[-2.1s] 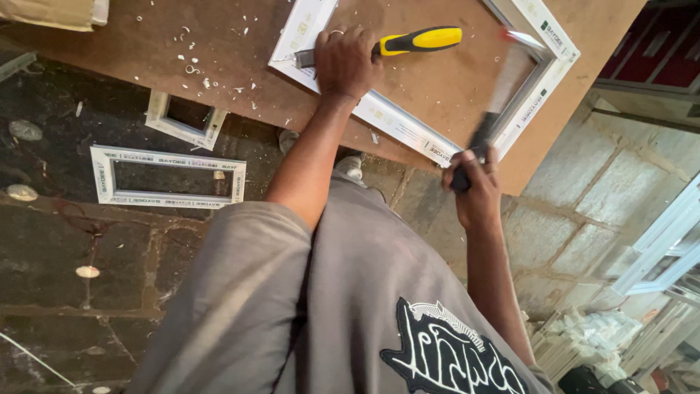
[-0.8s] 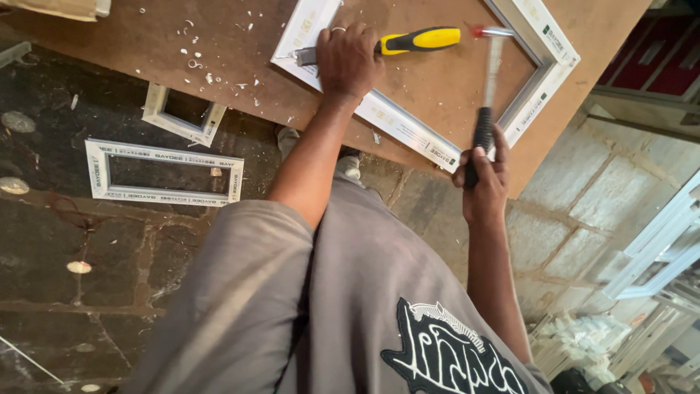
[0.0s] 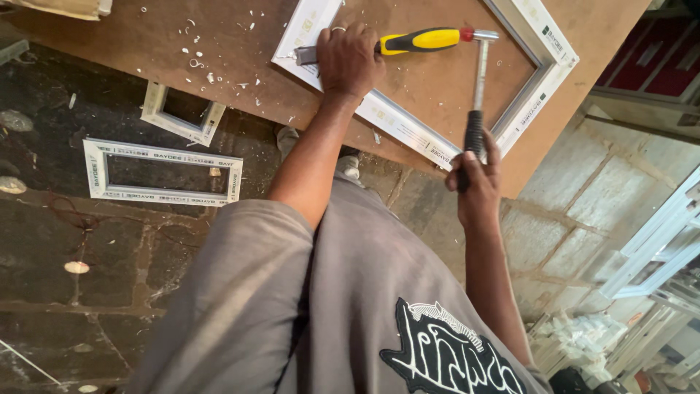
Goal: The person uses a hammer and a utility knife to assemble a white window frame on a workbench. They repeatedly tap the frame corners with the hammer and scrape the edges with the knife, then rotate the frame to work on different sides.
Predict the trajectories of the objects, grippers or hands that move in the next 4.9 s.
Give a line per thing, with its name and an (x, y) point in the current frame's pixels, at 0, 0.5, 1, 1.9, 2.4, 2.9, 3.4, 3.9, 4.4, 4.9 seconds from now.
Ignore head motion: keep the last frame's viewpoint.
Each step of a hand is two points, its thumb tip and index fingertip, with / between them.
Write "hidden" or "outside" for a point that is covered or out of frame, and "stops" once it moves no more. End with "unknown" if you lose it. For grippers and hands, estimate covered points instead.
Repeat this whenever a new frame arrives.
small hammer with red tip and black grip: (476, 109) (481, 109) (487, 114) (446, 110) (512, 106) (475, 109) (471, 114) (481, 106) (490, 104) (511, 103)
right hand: (469, 154)/(482, 129) (473, 150)/(486, 129) (475, 156)/(483, 140) (441, 165)/(456, 138) (479, 150)/(501, 133) (453, 159)/(479, 132) (456, 161)/(477, 134) (466, 153)/(485, 128) (475, 143)/(493, 122) (486, 140)/(511, 122)

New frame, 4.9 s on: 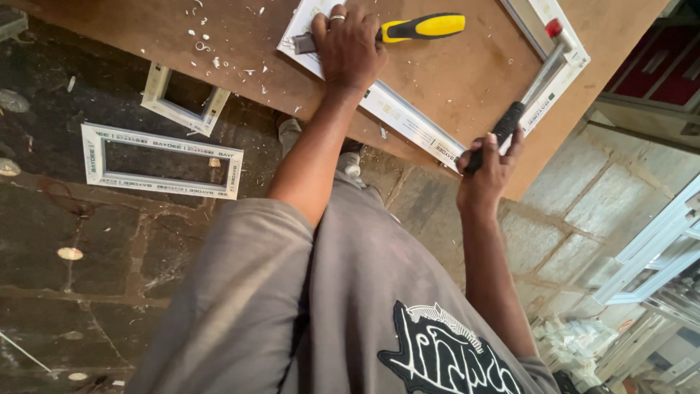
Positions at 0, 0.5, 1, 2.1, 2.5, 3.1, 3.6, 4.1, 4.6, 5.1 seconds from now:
chisel with yellow and black handle: (382, 33) (381, 33) (379, 40) (375, 37) (374, 36) (374, 35) (369, 33) (363, 41) (276, 144) (410, 83)
small hammer with red tip and black grip: (518, 104) (488, 100) (516, 102) (464, 108) (465, 104) (510, 108) (464, 112) (489, 122) (484, 124) (484, 117)
left hand: (374, 35)/(373, 29) (373, 35)/(372, 30) (374, 42)/(371, 31) (369, 40)/(365, 36) (367, 39)/(364, 37) (366, 38)/(365, 31) (363, 36)/(361, 30) (356, 33)/(350, 29) (269, 133)/(261, 134) (376, 50)/(375, 42)
right hand: (492, 140)/(517, 123) (466, 145)/(492, 119) (498, 139)/(517, 119) (452, 156)/(470, 130) (452, 155)/(470, 128) (483, 149)/(507, 133) (451, 157)/(470, 131) (469, 156)/(486, 135) (473, 132)/(481, 116) (413, 172)/(422, 157)

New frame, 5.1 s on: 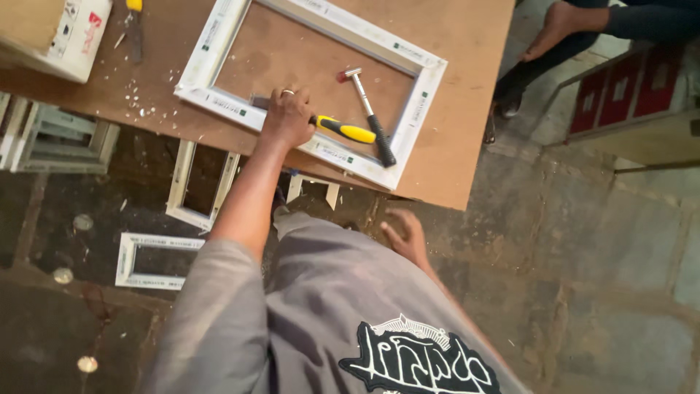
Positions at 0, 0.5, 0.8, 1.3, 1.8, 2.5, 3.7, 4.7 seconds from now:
left hand: (312, 122)/(311, 117) (381, 138)/(381, 125) (427, 185)/(433, 159) (226, 255)/(220, 255) (206, 247)/(201, 249) (213, 241)/(202, 244) (243, 222)/(241, 218) (217, 213)/(224, 231)
right hand: (383, 225)/(389, 209) (445, 215)/(453, 174) (511, 191)/(454, 138) (374, 337)/(375, 336) (357, 307)/(358, 308) (345, 336)/(348, 341) (326, 277)/(330, 282) (351, 272)/(342, 279)

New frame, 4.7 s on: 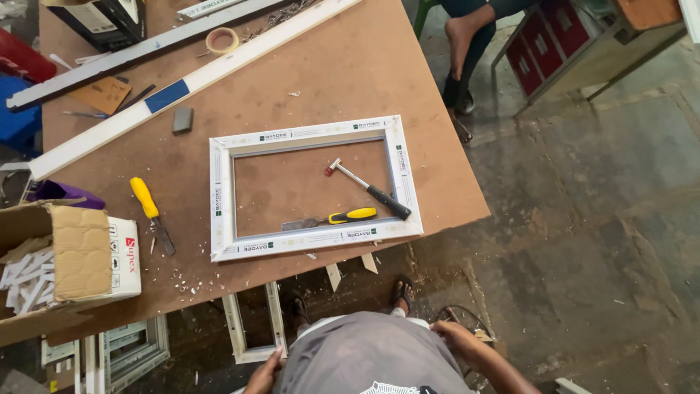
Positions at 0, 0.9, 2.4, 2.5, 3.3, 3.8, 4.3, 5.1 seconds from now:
small hammer with red tip and black grip: (369, 188) (369, 188) (402, 237) (404, 239) (404, 248) (411, 242) (440, 204) (473, 231)
left hand: (284, 338)/(298, 350) outside (316, 235)/(330, 224) (323, 233)/(337, 228) (340, 243)/(326, 234) (341, 233)/(333, 226) (340, 225)/(326, 205) (325, 215)/(332, 208)
right hand: (430, 323)/(427, 334) outside/(453, 391) (437, 264)/(420, 254) (441, 269)/(425, 258) (441, 271)/(424, 262) (443, 266)/(430, 260) (447, 239)/(448, 239) (481, 266)/(485, 270)

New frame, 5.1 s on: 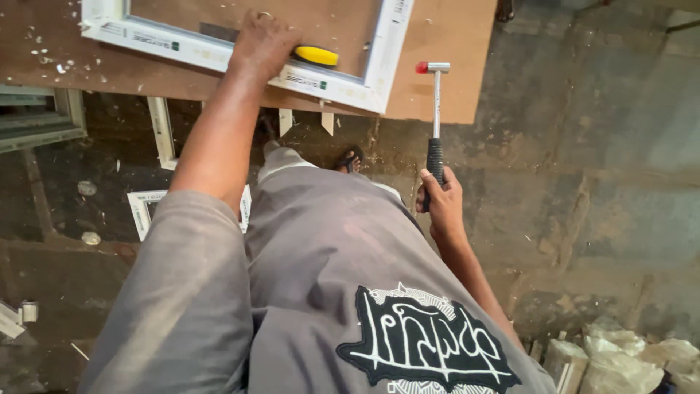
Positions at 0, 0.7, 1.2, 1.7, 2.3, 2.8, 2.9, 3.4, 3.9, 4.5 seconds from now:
chisel with yellow and black handle: (271, 45) (245, 32) (230, 28) (246, 35) (241, 24) (216, 17) (224, 23) (222, 19) stops
small hammer with red tip and black grip: (435, 138) (382, 113) (380, 110) (381, 119) (386, 119) (384, 111) (383, 110) (379, 107) (385, 91) (378, 62)
left hand: (285, 42)/(297, 38) (298, 51)/(308, 26) (301, 45)/(279, 22) (308, 54)/(296, 25) (306, 38)/(287, 7) (280, 28)/outside (281, 34)/outside (270, 41)/(277, 0) (273, 38)/(269, 4) (275, 31)/(266, 5)
right hand: (426, 173)/(428, 178) (383, 155)/(390, 160) (378, 155)/(385, 160) (377, 165)/(384, 166) (381, 165)/(388, 164) (379, 157)/(385, 160) (378, 157)/(385, 158) (372, 154)/(380, 155) (377, 142)/(385, 141) (377, 109)/(372, 115)

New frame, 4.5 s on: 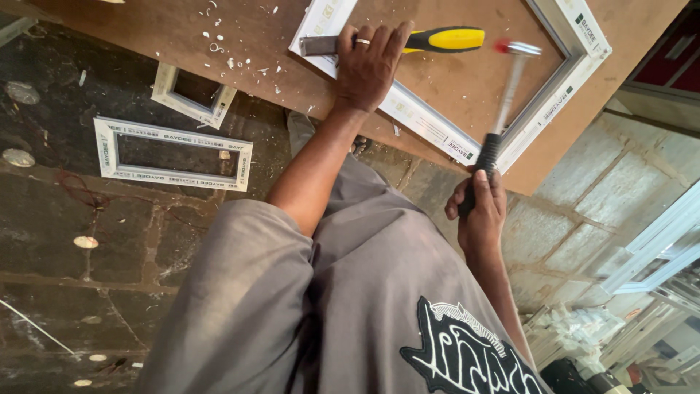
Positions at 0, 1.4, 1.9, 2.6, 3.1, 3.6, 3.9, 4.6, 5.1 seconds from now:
small hammer with red tip and black grip: (495, 132) (532, 145) (483, 140) (503, 136) (516, 138) (497, 130) (514, 128) (469, 129) (520, 119)
left hand: (396, 44)/(405, 19) (401, 55)/(417, 33) (393, 57)/(423, 32) (407, 59)/(417, 28) (406, 54)/(418, 26) (401, 49)/(412, 22) (399, 49)/(409, 21) stops
right hand: (482, 173)/(469, 170) (497, 173)/(494, 173) (467, 178)/(464, 175) (478, 181)/(476, 174) (493, 179)/(487, 175) (483, 169)/(475, 166) (488, 163)/(482, 161) (467, 167)/(469, 162) (490, 153)/(485, 154)

